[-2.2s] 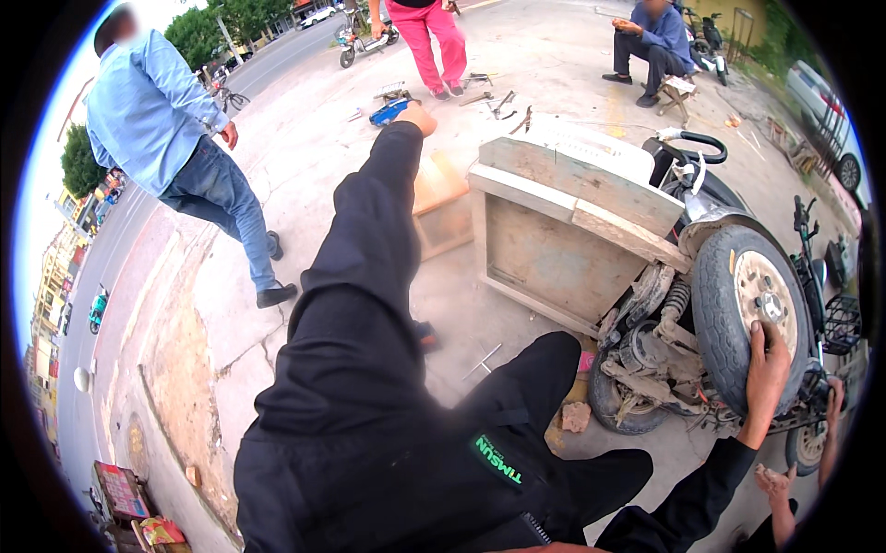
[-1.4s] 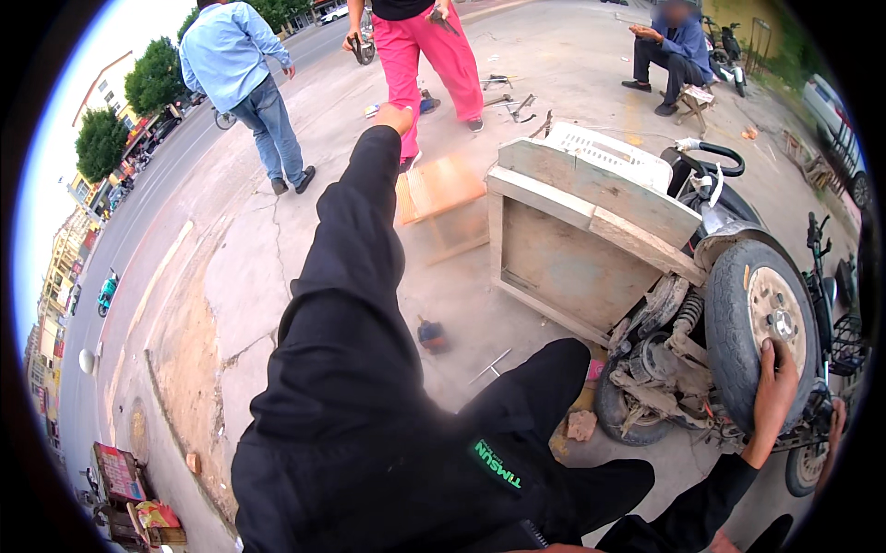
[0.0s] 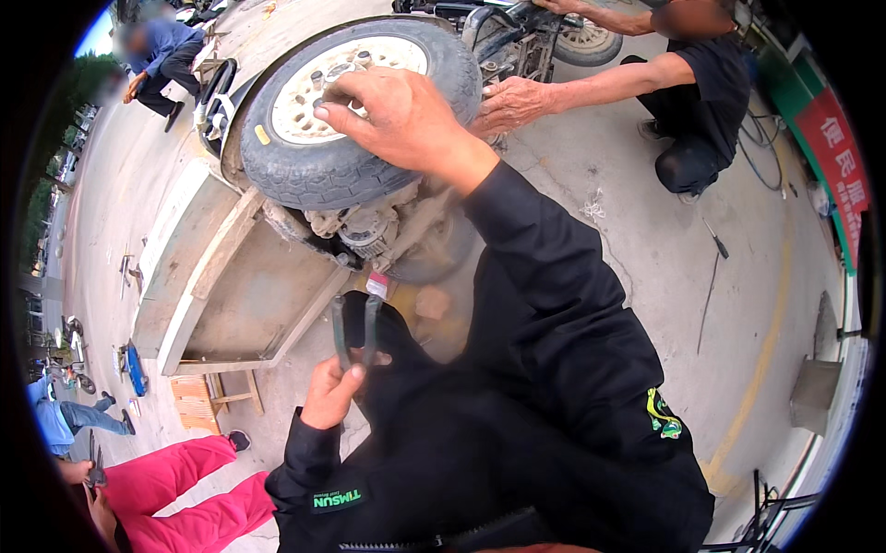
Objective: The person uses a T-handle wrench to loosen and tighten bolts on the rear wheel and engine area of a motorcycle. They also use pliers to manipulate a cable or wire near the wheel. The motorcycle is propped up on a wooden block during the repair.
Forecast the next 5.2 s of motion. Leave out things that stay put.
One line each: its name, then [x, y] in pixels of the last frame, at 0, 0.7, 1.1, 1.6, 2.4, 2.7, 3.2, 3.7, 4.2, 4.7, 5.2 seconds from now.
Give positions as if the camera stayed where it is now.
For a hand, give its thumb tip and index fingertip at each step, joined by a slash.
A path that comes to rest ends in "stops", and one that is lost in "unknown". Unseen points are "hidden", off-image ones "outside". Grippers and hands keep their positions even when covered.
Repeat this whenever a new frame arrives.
dark-handled pliers: [357, 336] [526, 254] [531, 175] [535, 102] [527, 97] [523, 101] [535, 96] [535, 105] [549, 80] [544, 100] [594, 208]
metal brake rod with spring: hidden hidden hidden hidden [459, 78] [459, 78] [485, 69] [466, 72] [470, 73] [484, 73] [478, 69]
left hand: [361, 366]/[374, 360] [530, 257]/[524, 273] [506, 109]/[492, 105] [495, 75]/[487, 73] [502, 77]/[492, 69] [502, 81]/[493, 68] [490, 81]/[481, 63] [466, 84]/[463, 73] [464, 84]/[462, 75] [469, 86]/[468, 75] [470, 82]/[461, 81]
right hand: [326, 120]/[346, 107] [553, 232]/[545, 212] [556, 195]/[541, 190] [545, 135]/[546, 100] [537, 132]/[547, 103] [527, 128]/[536, 120] [544, 127]/[546, 127] [546, 123]/[528, 126] [576, 94]/[576, 86] [562, 138]/[565, 132] [598, 229]/[601, 231]

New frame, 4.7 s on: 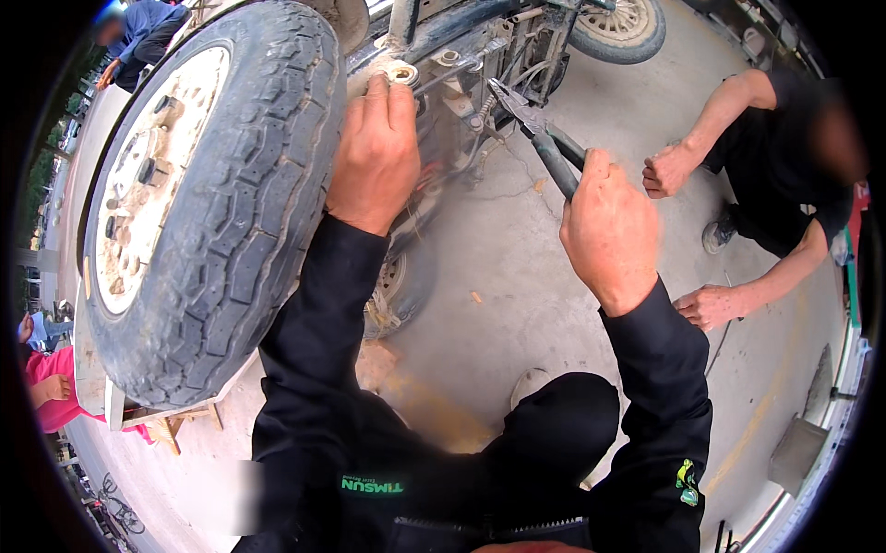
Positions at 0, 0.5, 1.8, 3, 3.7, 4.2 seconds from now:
dark-handled pliers: [540, 134] [597, 275] [563, 352] [542, 144] [527, 308] [513, 337]
metal brake rod with spring: [435, 80] [429, 72] hidden [396, 73] [418, 205] [436, 295]
left hand: [404, 104]/[401, 86] [407, 98]/[390, 96] [383, 107]/[354, 116] [364, 112]/[340, 106] [464, 193]/[482, 177] [519, 327]/[525, 303]
right hand: [561, 201]/[569, 191] [594, 304]/[598, 304] [553, 377]/[578, 352] [542, 116]/[545, 138] [527, 332]/[536, 314] [475, 313]/[466, 290]

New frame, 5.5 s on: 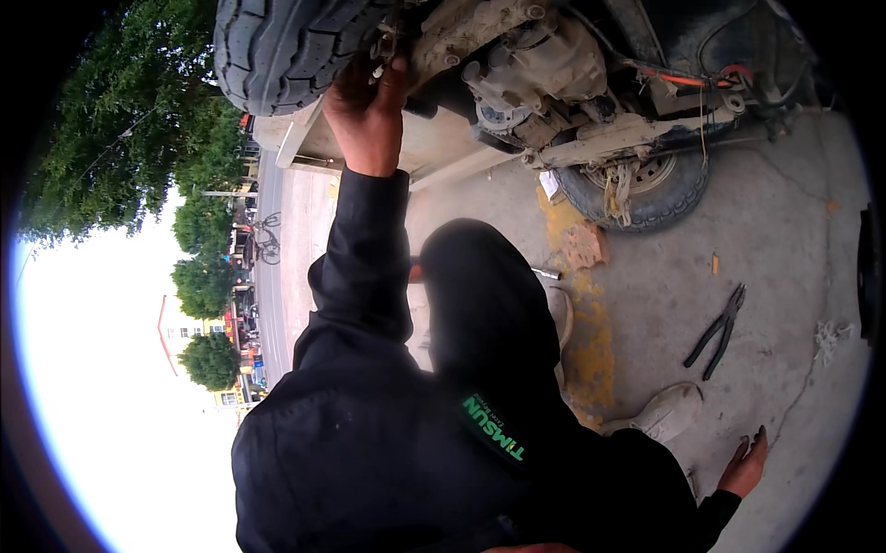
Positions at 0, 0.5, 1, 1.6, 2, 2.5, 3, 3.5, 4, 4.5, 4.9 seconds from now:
chrome T-handle wrench: [545, 272] [545, 272] [545, 272] [545, 272] [545, 272] [545, 272] [545, 272] [545, 272] [545, 272] [545, 272] [522, 272]
left hand: [400, 64]/[376, 39] [372, 60]/[368, 44] [374, 57]/[370, 36] [387, 43]/[395, 25] [364, 34]/[356, 8] [506, 155]/[492, 126] [642, 264]/[671, 245] [638, 279]/[660, 264] [626, 315]/[631, 302] [523, 234]/[523, 220] [510, 268]/[510, 254]
right hand: [750, 443]/[764, 428] [711, 264]/[712, 227] [430, 58]/[412, 45] [408, 23]/[385, 25] [427, 44]/[412, 33] [475, 84]/[473, 130] [663, 467]/[669, 459] [696, 514]/[704, 508] [733, 447]/[750, 441] [703, 348]/[730, 341] [643, 312]/[663, 314]

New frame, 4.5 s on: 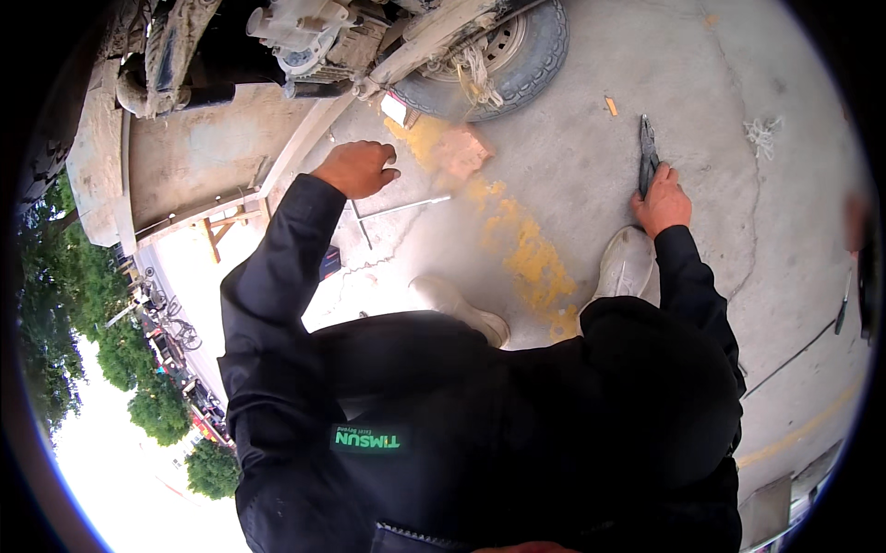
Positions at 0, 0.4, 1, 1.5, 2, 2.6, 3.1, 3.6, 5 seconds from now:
chrome T-handle wrench: [399, 209] [412, 206] [433, 175] [375, 176] [387, 139] [377, 122] [388, 125] [373, 118] [384, 125]
left hand: [393, 174]/[386, 160] [399, 216]/[392, 202] [412, 193]/[413, 185] [317, 258]/[347, 208] [342, 180]/[363, 176] [329, 165]/[333, 151] [349, 152]/[367, 162] [316, 162]/[331, 172] [326, 179]/[320, 162]
right hand: [638, 192]/[661, 174] [563, 184]/[583, 177] [396, 218]/[424, 214] [421, 103]/[429, 121] [413, 88]/[410, 107] [412, 80]/[413, 90] [384, 115]/[385, 126] [377, 109]/[373, 118] [399, 95]/[399, 103]

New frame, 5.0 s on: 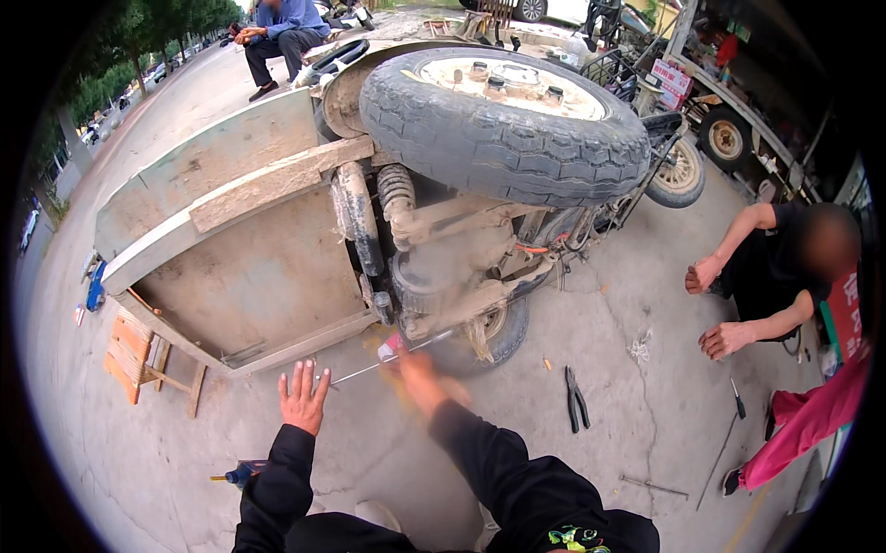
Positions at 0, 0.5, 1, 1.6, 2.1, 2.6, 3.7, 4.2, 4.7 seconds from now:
chrome T-handle wrench: [385, 362] [376, 365] [387, 361] [384, 361] [386, 357] [384, 357] [380, 347] stops
thin metal brake rod: hidden hidden hidden [514, 311] [514, 311] [514, 311] [539, 339] [531, 336] [528, 333]
left hand: [314, 390]/[323, 371] [338, 385]/[322, 350] [335, 392]/[331, 384] [332, 383]/[321, 366] [327, 382]/[324, 381] [331, 391]/[330, 384] [315, 366]/[325, 370] [312, 363]/[320, 367] [320, 373]/[306, 348]
right hand: [400, 342]/[395, 350] [402, 340]/[396, 349] [398, 342]/[390, 351] [402, 338]/[395, 345] [404, 337]/[394, 345] [403, 339]/[392, 348] [545, 347]/[566, 333] [555, 352]/[566, 333] [556, 343]/[564, 335]

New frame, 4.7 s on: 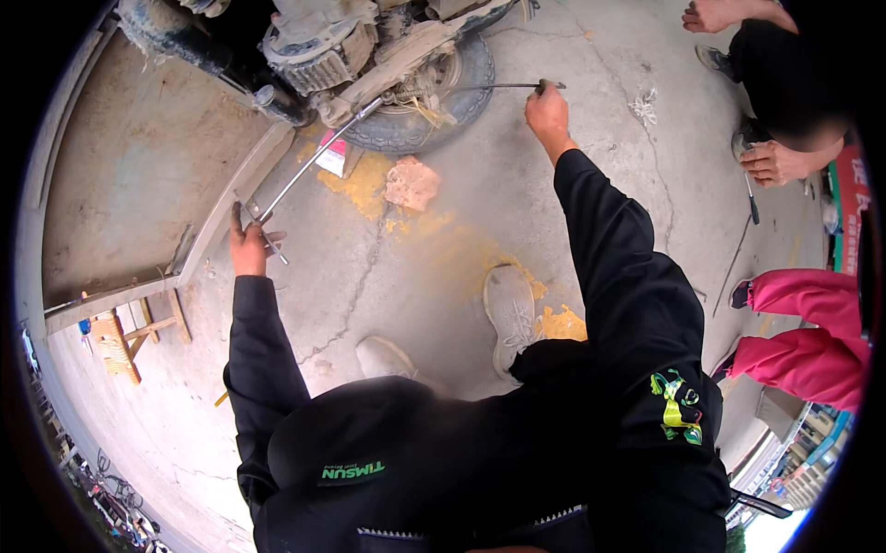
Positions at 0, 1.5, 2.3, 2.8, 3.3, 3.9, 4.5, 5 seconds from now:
chrome T-handle wrench: [313, 159] [307, 171] [292, 170] [324, 169] [318, 166] [312, 171] [317, 165] [297, 162]
thin metal brake rod: [498, 86] [484, 63] [483, 59] [483, 59] [483, 59] [483, 59] [483, 59] [486, 69]
left hand: [261, 223]/[239, 203] [258, 243]/[231, 218] [243, 215]/[262, 212] [271, 238]/[279, 232] [265, 231]/[273, 229] [268, 246]/[251, 219] [270, 244]/[259, 218] [226, 204]/[252, 198]
right hand: [539, 95]/[547, 86] [497, 56]/[495, 58] [395, 143]/[399, 148] [291, 201]/[290, 211] [291, 188]/[283, 202] [288, 185]/[282, 200] [301, 174]/[294, 188] [490, 66]/[487, 74]

